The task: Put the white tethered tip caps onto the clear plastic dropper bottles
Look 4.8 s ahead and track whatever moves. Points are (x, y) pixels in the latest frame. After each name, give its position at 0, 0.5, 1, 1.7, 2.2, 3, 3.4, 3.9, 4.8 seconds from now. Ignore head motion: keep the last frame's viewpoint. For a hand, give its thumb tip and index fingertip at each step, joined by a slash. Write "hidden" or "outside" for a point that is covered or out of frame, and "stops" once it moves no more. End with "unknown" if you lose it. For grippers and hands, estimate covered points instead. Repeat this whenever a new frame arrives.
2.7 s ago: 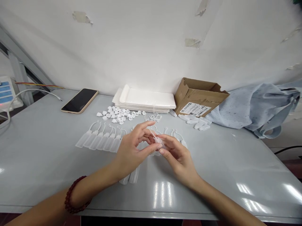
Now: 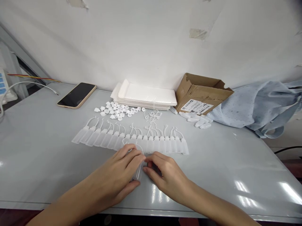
clear plastic dropper bottle: (174, 110) (174, 110) (174, 110) (174, 110) (172, 110) (167, 131) (165, 135) (165, 138) (165, 145)
white tethered tip cap: hidden hidden hidden hidden (142, 120) (157, 131) (150, 124) (156, 129) (159, 127)
left hand: (136, 176)/(147, 163) (139, 177)/(146, 157) (143, 121)/(144, 122) (143, 118)/(142, 124) (143, 121)/(143, 124) (158, 136)/(161, 137) (156, 134)/(159, 136) (158, 136)/(159, 132) (158, 137)/(161, 136)
right hand: (146, 167)/(145, 168) (147, 166)/(144, 164) (175, 136)/(175, 145) (192, 122)/(186, 117) (174, 113)/(172, 111) (164, 134)/(163, 133) (163, 138)/(160, 132) (162, 142)/(159, 129) (166, 137)/(160, 137)

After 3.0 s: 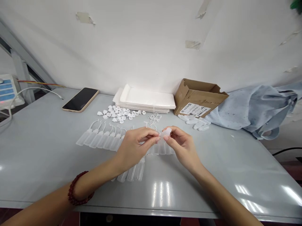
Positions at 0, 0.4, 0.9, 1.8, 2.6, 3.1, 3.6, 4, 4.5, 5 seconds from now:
clear plastic dropper bottle: (167, 132) (164, 136) (165, 139) (164, 145) (160, 150) (150, 168) (150, 172) (149, 172) (148, 173) (146, 172)
white tethered tip cap: (158, 133) (150, 126) (156, 131) (158, 129) (161, 131) (154, 152) (153, 151) stops
left hand: (158, 137)/(161, 139) (156, 135)/(159, 137) (158, 138)/(159, 134) (158, 138)/(161, 137) (156, 155)/(164, 143) (147, 171)/(150, 165) (148, 172)/(147, 165) (147, 173)/(146, 167) (149, 175)/(145, 168) (146, 178)/(143, 167)
right hand: (164, 136)/(163, 134) (163, 139)/(160, 134) (162, 143)/(159, 131) (166, 138)/(160, 138) (162, 141)/(155, 145) (160, 159)/(161, 170) (154, 163)/(157, 171) (153, 164)/(156, 172) (152, 164)/(155, 171) (151, 165)/(153, 171)

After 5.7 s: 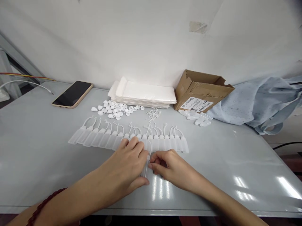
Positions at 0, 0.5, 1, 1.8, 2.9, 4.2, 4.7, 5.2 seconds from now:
clear plastic dropper bottle: hidden hidden hidden (192, 117) (169, 140) (164, 141) (164, 143) (163, 150)
white tethered tip cap: hidden hidden hidden hidden (158, 137) (159, 132) (161, 133) (164, 132)
left hand: (146, 178)/(141, 165) (143, 139)/(139, 145) unknown
right hand: (151, 166)/(152, 171) (158, 156)/(160, 164) (196, 118)/(194, 119) (196, 121)/(190, 118) (167, 142)/(165, 132) (165, 147)/(163, 135) (164, 147)/(166, 139) (163, 147)/(167, 144)

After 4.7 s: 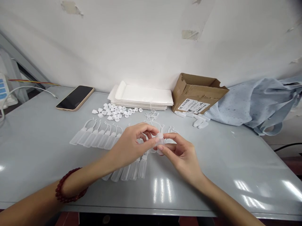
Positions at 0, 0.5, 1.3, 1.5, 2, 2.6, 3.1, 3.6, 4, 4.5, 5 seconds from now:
clear plastic dropper bottle: (160, 143) (160, 150) (148, 172) (148, 172) (148, 171) stops
white tethered tip cap: (157, 133) (161, 132) (151, 151) stops
white tethered tip cap: hidden hidden hidden hidden hidden hidden hidden hidden hidden (156, 113) (154, 105)
left hand: (160, 139)/(160, 136) (158, 155)/(162, 142) (145, 179)/(148, 168) (146, 178)/(147, 167) (147, 178)/(146, 165) (149, 182)/(147, 165) (152, 160)/(148, 153) (144, 120)/(144, 125) (154, 117)/(152, 122) (153, 114)/(155, 119) (153, 101)/(152, 103)
right hand: (159, 147)/(161, 139) (158, 146)/(162, 143) (155, 167)/(159, 173) (155, 167)/(157, 171) (153, 166)/(153, 169) (153, 166)/(154, 169) (155, 164)/(156, 168) (181, 129)/(186, 138) (200, 123)/(195, 121) (184, 121)/(177, 116) (182, 121)/(176, 118)

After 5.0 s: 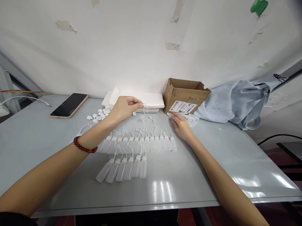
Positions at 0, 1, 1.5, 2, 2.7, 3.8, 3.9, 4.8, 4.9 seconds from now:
clear plastic dropper bottle: (172, 117) (152, 140) (152, 142) (152, 143) (152, 144) (153, 163) (152, 166) (150, 170) (150, 170)
white tethered tip cap: (145, 108) (142, 127) (146, 132) (148, 133) (151, 132) (153, 145) (153, 147) (149, 150) (149, 150)
left hand: (144, 105)/(143, 106) (141, 136)/(146, 136) (142, 142)/(150, 142) (142, 145)/(151, 145) (142, 146)/(152, 149) (151, 167)/(154, 156) (150, 169)/(152, 159) (149, 173)/(147, 164) (149, 173)/(147, 164)
right hand: (173, 121)/(168, 119) (152, 144)/(155, 135) (151, 149)/(149, 133) (152, 149)/(150, 134) (150, 150)/(154, 141) (155, 151)/(158, 160) (156, 154)/(157, 163) (154, 161)/(153, 166) (154, 161)/(152, 166)

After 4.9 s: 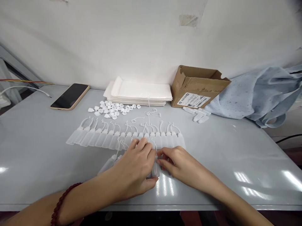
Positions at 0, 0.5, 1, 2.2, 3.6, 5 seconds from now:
clear plastic dropper bottle: hidden hidden hidden (199, 119) (156, 144) (160, 139)
white tethered tip cap: hidden hidden hidden (137, 115) (149, 134) (157, 130)
left hand: (155, 172)/(152, 161) (156, 176)/(151, 162) (157, 178)/(153, 162) (132, 116)/(133, 120) (148, 134)/(149, 137) (152, 142)/(160, 143)
right hand: (160, 160)/(158, 164) (160, 160)/(159, 165) (160, 161)/(159, 165) (204, 121)/(195, 116) (157, 149)/(155, 138) (160, 145)/(163, 139)

